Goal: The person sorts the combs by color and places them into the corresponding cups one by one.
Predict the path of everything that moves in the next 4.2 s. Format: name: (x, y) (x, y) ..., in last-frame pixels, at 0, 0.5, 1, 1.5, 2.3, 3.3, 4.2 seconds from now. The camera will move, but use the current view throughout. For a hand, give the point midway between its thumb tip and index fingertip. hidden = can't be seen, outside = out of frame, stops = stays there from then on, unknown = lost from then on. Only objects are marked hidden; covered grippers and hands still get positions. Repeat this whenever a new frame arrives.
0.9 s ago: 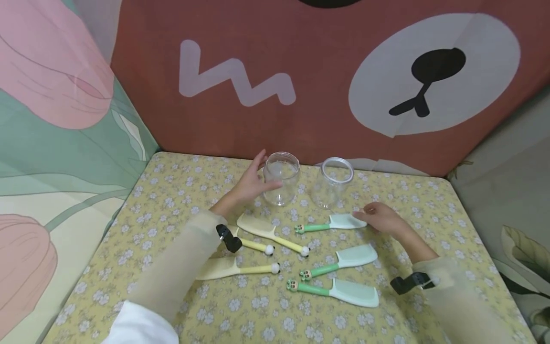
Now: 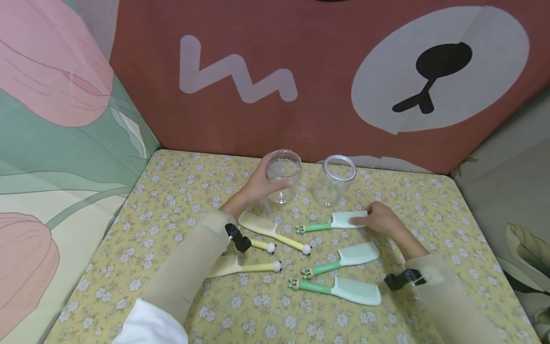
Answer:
mint green comb with green handle: (334, 222) (339, 222) (342, 217) (341, 213) (348, 211) (369, 178) (319, 127)
right hand: (360, 221) (365, 217) (370, 208) (368, 202) (374, 194) (397, 155) (337, 99)

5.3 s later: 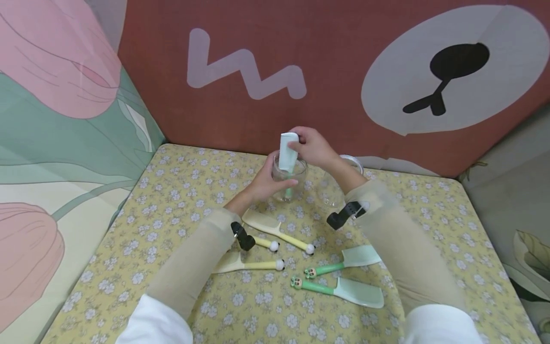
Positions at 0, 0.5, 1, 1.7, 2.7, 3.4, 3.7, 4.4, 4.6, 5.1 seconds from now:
mint green comb with green handle: (346, 261) (346, 261) (346, 261) (346, 261) (346, 261) (346, 261) (346, 261) (348, 262) (349, 262) (364, 245)
right hand: (289, 139) (288, 137) (293, 134) (313, 183) (367, 234) (379, 247) (374, 251) (373, 252) (374, 250) (392, 230)

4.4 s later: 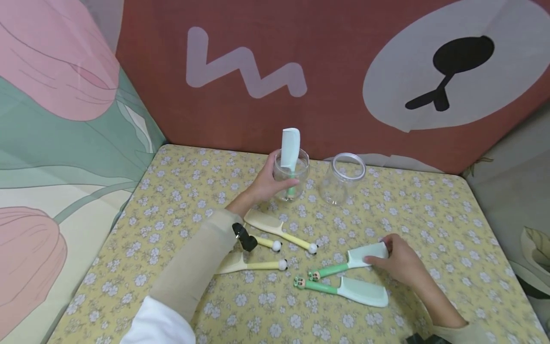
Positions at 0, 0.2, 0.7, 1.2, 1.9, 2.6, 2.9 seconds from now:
mint green comb with green handle: (351, 261) (352, 261) (367, 244) (369, 240) (398, 204) (385, 152) (360, 133)
right hand: (376, 251) (377, 249) (395, 228) (395, 222) (424, 180) (404, 122) (377, 100)

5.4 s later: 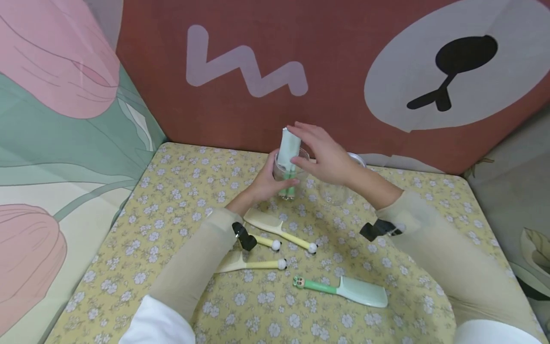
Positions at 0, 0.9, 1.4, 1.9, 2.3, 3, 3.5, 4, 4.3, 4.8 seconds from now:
mint green comb with green handle: (342, 289) (342, 289) (342, 289) (342, 289) (344, 290) (353, 259) (351, 245) (367, 212) (367, 189) (359, 152)
right hand: (292, 144) (351, 242) (367, 271) (373, 291) (375, 298) (380, 242) (380, 226) (394, 186) (395, 162) (390, 122)

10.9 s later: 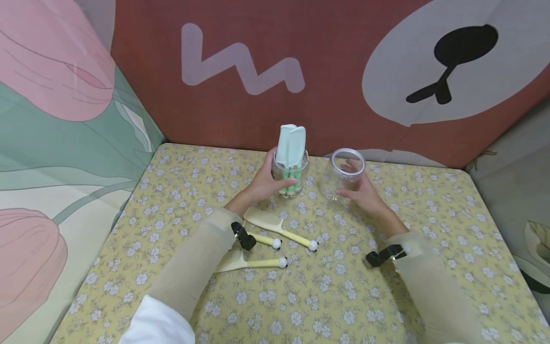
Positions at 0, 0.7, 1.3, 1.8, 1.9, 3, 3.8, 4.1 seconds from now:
left hand: (290, 161) (287, 160) (258, 179) (250, 203) (251, 206) (255, 213) (256, 209) (261, 200)

